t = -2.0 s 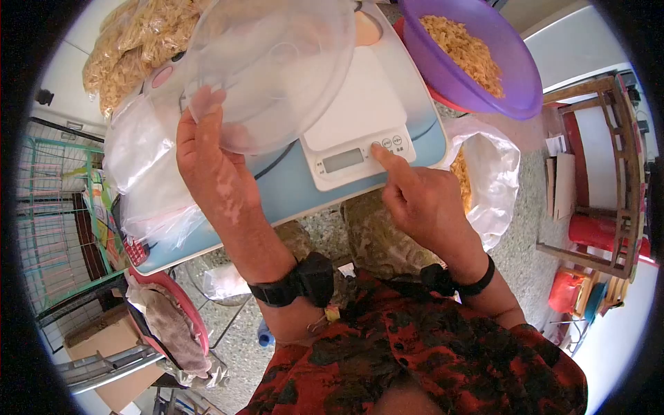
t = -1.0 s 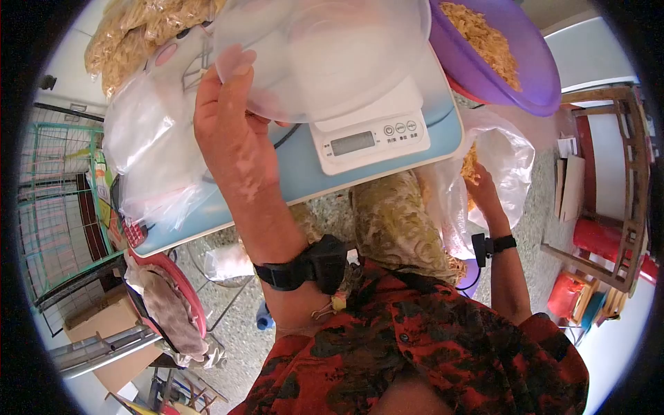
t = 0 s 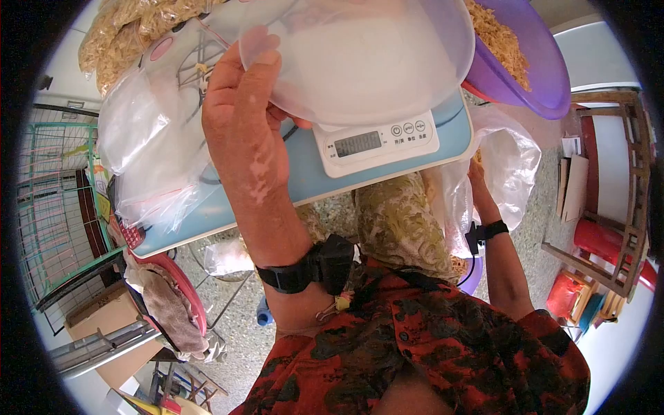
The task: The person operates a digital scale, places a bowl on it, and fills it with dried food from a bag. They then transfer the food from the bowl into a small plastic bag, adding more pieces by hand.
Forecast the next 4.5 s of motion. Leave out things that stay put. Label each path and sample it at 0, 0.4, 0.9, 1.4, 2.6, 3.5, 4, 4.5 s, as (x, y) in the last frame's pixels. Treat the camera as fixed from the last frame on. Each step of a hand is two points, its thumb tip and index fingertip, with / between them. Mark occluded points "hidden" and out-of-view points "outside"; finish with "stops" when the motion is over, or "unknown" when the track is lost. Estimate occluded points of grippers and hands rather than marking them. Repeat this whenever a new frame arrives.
clear plastic bowl: (357, 48) (359, 53) (364, 60) (366, 62) (364, 60) (367, 59) (366, 54) (361, 52)
left hand: (267, 52)/(265, 32) (267, 50)/(266, 32) (271, 45)/(279, 35) (185, 79)/(225, 67) (279, 32)/(267, 27) (304, 47)/(268, 24) (299, 55)/(267, 23) (290, 55)/(257, 23)
right hand: (454, 173)/(465, 155) (459, 168)/(463, 158) (458, 169)/(464, 154) (454, 163)/(462, 146) (470, 178)/(468, 173) (456, 168)/(448, 132) (444, 162)/(430, 127) (439, 160)/(427, 127)

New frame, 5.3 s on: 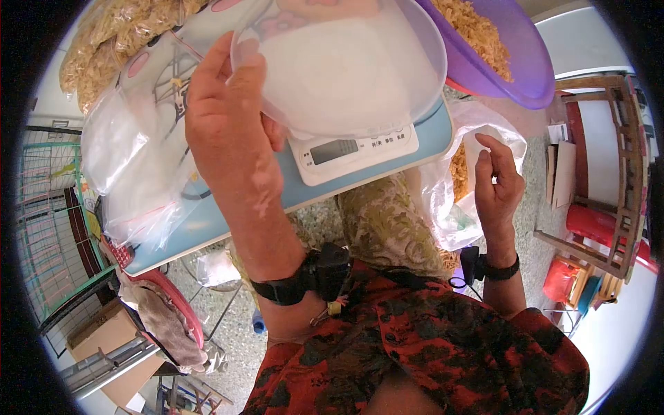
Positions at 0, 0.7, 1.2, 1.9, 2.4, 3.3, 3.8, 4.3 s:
left hand: (249, 62)/(235, 39) (177, 81)/(214, 69) (186, 72)/(215, 63) (220, 55)/(233, 46) (202, 63)/(226, 58) (196, 68)/(222, 63) (201, 68)/(226, 64) (204, 66)/(232, 61)
right hand: (485, 152)/(481, 137) (445, 164)/(453, 144) (450, 169)/(436, 164) (485, 209)/(471, 201) (436, 168)/(413, 128) (501, 158)/(495, 148) (430, 175)/(432, 154) (441, 155)/(440, 145)

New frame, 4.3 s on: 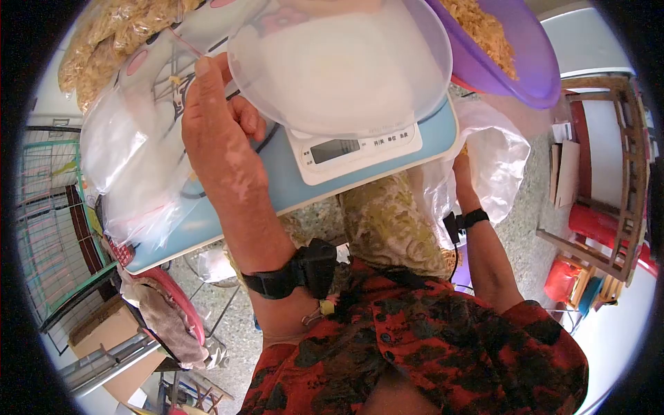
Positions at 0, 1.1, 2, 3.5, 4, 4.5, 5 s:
handful of dried yellow food strips: hidden (463, 174) (524, 184) (344, 45) stops
left hand: (200, 64)/(230, 58) (207, 63)/(232, 62) (205, 71)/(233, 67) (189, 73)/(220, 70) (188, 76)/(220, 70) (198, 72)/(226, 67) (194, 71)/(228, 69)
right hand: (445, 153)/(444, 142) (467, 166)/(461, 153) (543, 190)/(522, 171) unknown

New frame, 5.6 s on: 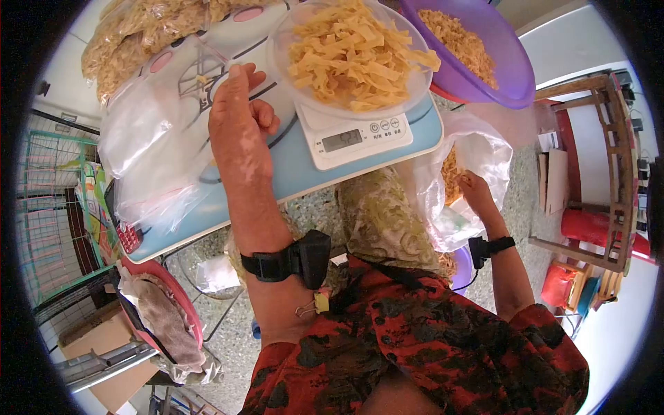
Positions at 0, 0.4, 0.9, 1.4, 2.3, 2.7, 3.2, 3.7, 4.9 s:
right hand: (456, 178)/(458, 172) (457, 185)/(460, 166) (386, 45)/(354, 13) (385, 6)/outside outside unknown

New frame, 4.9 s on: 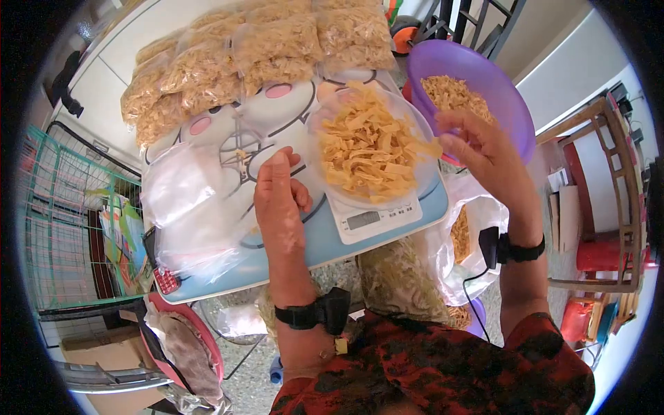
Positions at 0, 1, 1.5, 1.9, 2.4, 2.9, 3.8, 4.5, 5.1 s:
left hand: (278, 155)/(290, 152) (272, 157)/(288, 153) (274, 154)/(292, 152) (273, 156)/(290, 152) (276, 154)/(290, 152) (274, 155)/(290, 153) (280, 156)/(292, 153) (304, 157)/(307, 155) (307, 155)/(312, 149)
right hand: (445, 141)/(443, 127) (360, 83)/(353, 75) (362, 83)/(353, 76) (404, 153)/(393, 123) (390, 180)/(384, 165) (372, 117)/(369, 104) (454, 149)/(444, 137) (431, 163)/(424, 151) (428, 163)/(421, 151)

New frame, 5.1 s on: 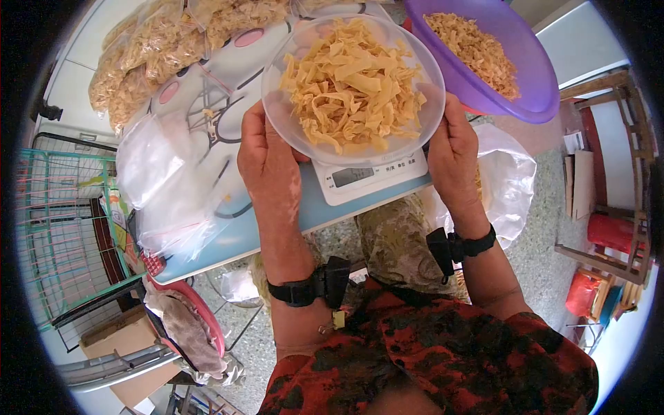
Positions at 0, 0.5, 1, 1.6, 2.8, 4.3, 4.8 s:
stack of small clear plastic bags: (151, 162) (151, 162) (151, 162) (151, 162) (133, 194) (116, 162) (108, 154)
left hand: (271, 105)/(280, 97) (266, 113)/(271, 104) (257, 129)/(263, 116) (125, 197)/(110, 197) (113, 257)/(107, 241) (110, 176)/(106, 166) (160, 198)/(138, 182)

